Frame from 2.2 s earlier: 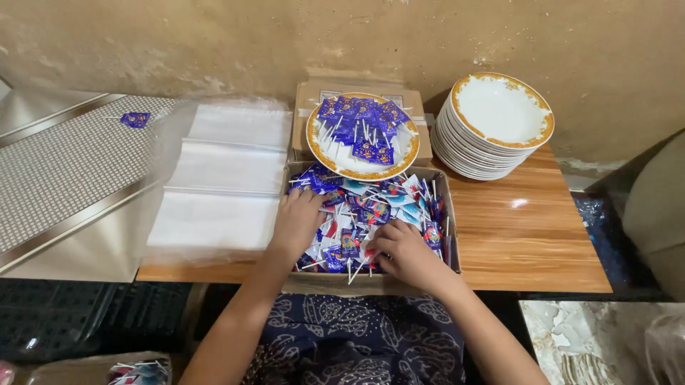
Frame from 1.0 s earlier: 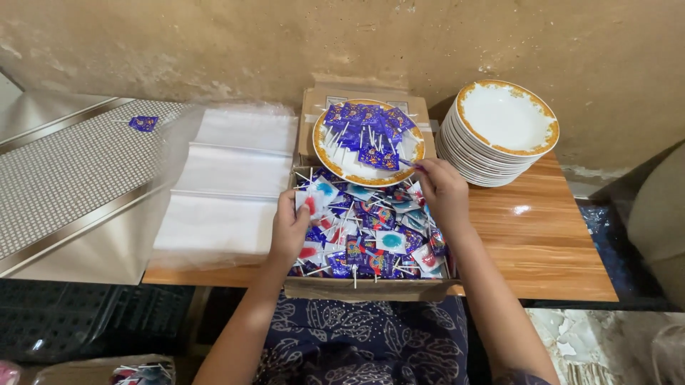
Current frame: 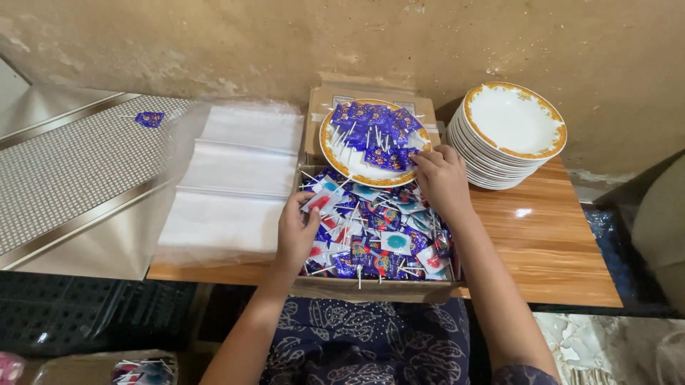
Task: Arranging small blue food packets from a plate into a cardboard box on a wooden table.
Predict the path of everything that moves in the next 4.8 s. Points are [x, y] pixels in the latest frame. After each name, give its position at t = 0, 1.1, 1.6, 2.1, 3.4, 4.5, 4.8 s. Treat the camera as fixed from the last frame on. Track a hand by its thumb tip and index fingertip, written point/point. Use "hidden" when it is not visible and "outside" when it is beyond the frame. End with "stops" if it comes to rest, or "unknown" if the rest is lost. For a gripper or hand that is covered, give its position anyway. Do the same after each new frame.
red lollipop in blue wrapper: [320, 202] [359, 163] [358, 156] stops
red lollipop in blue wrapper: hidden hidden hidden hidden hidden [382, 205] [405, 183]
red lollipop in blue wrapper: hidden hidden hidden hidden [329, 222] [319, 219] [321, 197]
left hand: [316, 210]/[315, 197] [359, 170]/[365, 168] [375, 171]/[363, 164] [385, 183]/[371, 171] [321, 232]/[326, 227] [316, 229]/[329, 207] [313, 206]/[323, 192]
right hand: [417, 168]/[414, 160] [400, 173]/[404, 164] [399, 174]/[405, 163] [399, 175]/[404, 165] [374, 210]/[369, 210] [378, 221]/[380, 202] [397, 188]/[401, 188]

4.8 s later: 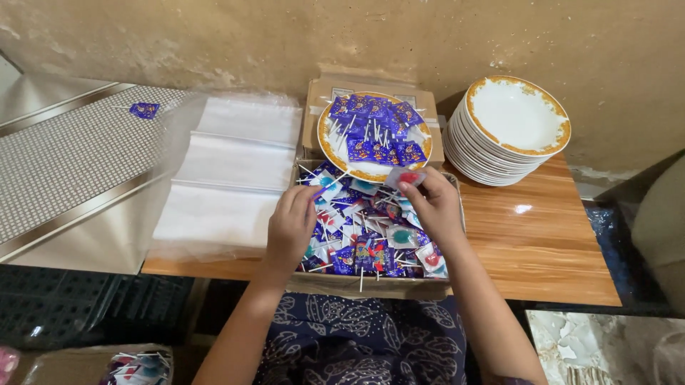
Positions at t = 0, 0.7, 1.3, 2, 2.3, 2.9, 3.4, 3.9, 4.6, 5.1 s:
red lollipop in blue wrapper: [406, 179] [360, 153] stops
red lollipop in blue wrapper: [319, 192] [313, 197] [315, 197] [319, 156] [328, 156] [341, 146] stops
left hand: [311, 202]/[321, 187] [309, 204]/[314, 191] [310, 203]/[311, 186] [313, 157]/[323, 150] [314, 160]/[325, 154] [349, 164]/[348, 156] [356, 168]/[353, 148] [325, 182]/[330, 171] [320, 220]/[332, 210] [318, 227]/[324, 215]
right hand: [397, 184]/[401, 183] [369, 163]/[363, 153] [360, 159]/[361, 155] [355, 174]/[358, 164] [355, 174]/[361, 166] [356, 175]/[361, 167] [357, 173]/[361, 166] [367, 168]/[369, 159] [422, 219]/[422, 218] [391, 237]/[388, 229]

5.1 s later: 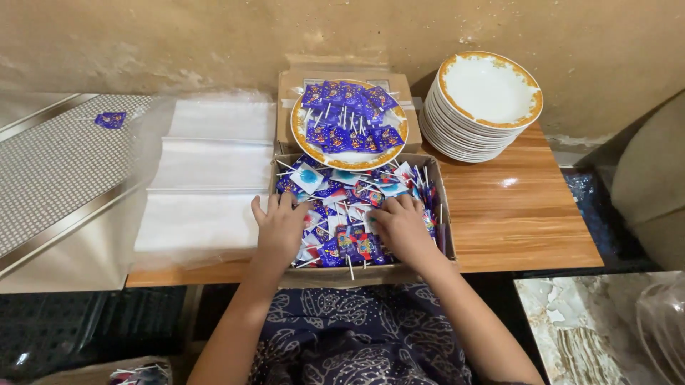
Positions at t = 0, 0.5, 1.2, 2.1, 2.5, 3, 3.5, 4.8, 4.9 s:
red lollipop in blue wrapper: hidden hidden hidden [384, 206] [409, 179] [399, 142] [388, 136] [394, 136] [394, 136]
red lollipop in blue wrapper: hidden [311, 212] [312, 201] [308, 201] [310, 203] [309, 204] [310, 204] [325, 136] [323, 136]
left hand: [303, 222]/[308, 209] [321, 217]/[314, 211] [307, 210]/[313, 196] [304, 208]/[308, 197] [304, 209]/[309, 199] [305, 210]/[310, 198] [306, 209]/[310, 197] [314, 143]/[326, 134] [315, 142]/[325, 133]
right hand: [375, 224]/[372, 217] [379, 225]/[378, 211] [376, 223]/[379, 211] [411, 220]/[387, 199] [405, 185]/[413, 176] [405, 148]/[402, 144] [386, 146]/[394, 136] [399, 169]/[399, 169] [399, 170]/[398, 170]

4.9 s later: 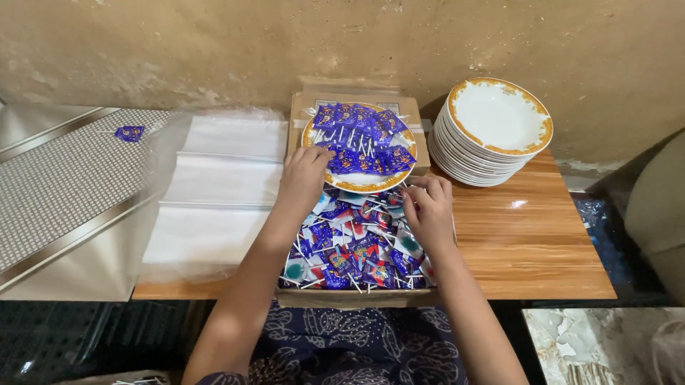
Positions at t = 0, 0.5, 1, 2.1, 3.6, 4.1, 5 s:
red lollipop in blue wrapper: hidden hidden [359, 227] [405, 186] [382, 153] [369, 162] [359, 163]
red lollipop in blue wrapper: hidden hidden [333, 223] [308, 210] [347, 157] [347, 162] [338, 162]
left hand: [323, 163]/[333, 155] [347, 219]/[349, 216] [343, 221]/[339, 219] [301, 212]/[302, 209] [338, 155]/[349, 151] [338, 169]/[345, 159] [320, 217]/[331, 210]
right hand: [405, 193]/[404, 193] [375, 215]/[380, 215] [363, 229]/[363, 227] [403, 189]/[399, 184] [388, 161]/[386, 155] [371, 170]/[368, 167] [356, 176]/[358, 168]

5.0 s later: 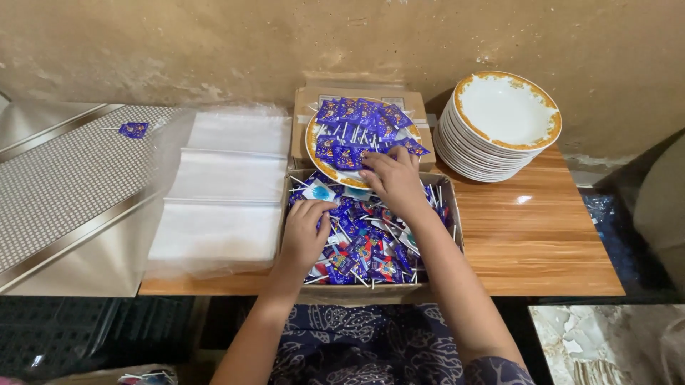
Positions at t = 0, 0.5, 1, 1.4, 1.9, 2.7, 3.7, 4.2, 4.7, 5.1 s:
red lollipop in blue wrapper: hidden hidden hidden hidden hidden hidden [337, 235] [404, 166] [387, 167] [384, 163]
left hand: [326, 213]/[337, 206] [320, 213]/[331, 208] [316, 219]/[326, 217] [327, 227]/[335, 214] [318, 211]/[327, 204] [309, 217]/[306, 192] [325, 215]/[321, 204] [321, 213]/[313, 213] [318, 211]/[313, 205] [316, 211]/[312, 205]
right hand: [362, 172]/[364, 164] [359, 176]/[364, 162] [365, 216]/[365, 217] [351, 218]/[346, 217] [342, 226]/[335, 222] [354, 236]/[338, 226] [332, 250]/[333, 234] [410, 171]/[413, 163] [391, 168]/[389, 170] [390, 166]/[388, 168]

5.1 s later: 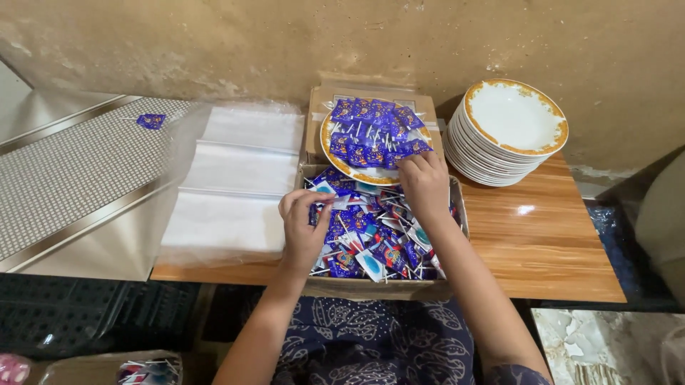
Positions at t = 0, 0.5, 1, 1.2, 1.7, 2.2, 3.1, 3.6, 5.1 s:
red lollipop in blue wrapper: [334, 201] [335, 200] [354, 167] [356, 162] [362, 156] stops
left hand: [331, 203]/[327, 197] [333, 205]/[331, 203] [347, 173]/[349, 173] [347, 168]/[353, 166] [353, 151]/[361, 150] [356, 158]/[362, 150] [354, 224]/[356, 222] [364, 221]/[358, 222] [325, 210]/[325, 199]
right hand: [402, 165]/[400, 166] [388, 167]/[393, 162] [385, 168]/[395, 154] [387, 166]/[396, 149] [386, 168]/[395, 151] [389, 169]/[395, 154] [392, 236]/[395, 236] [396, 226]/[401, 227] [418, 162]/[417, 158]

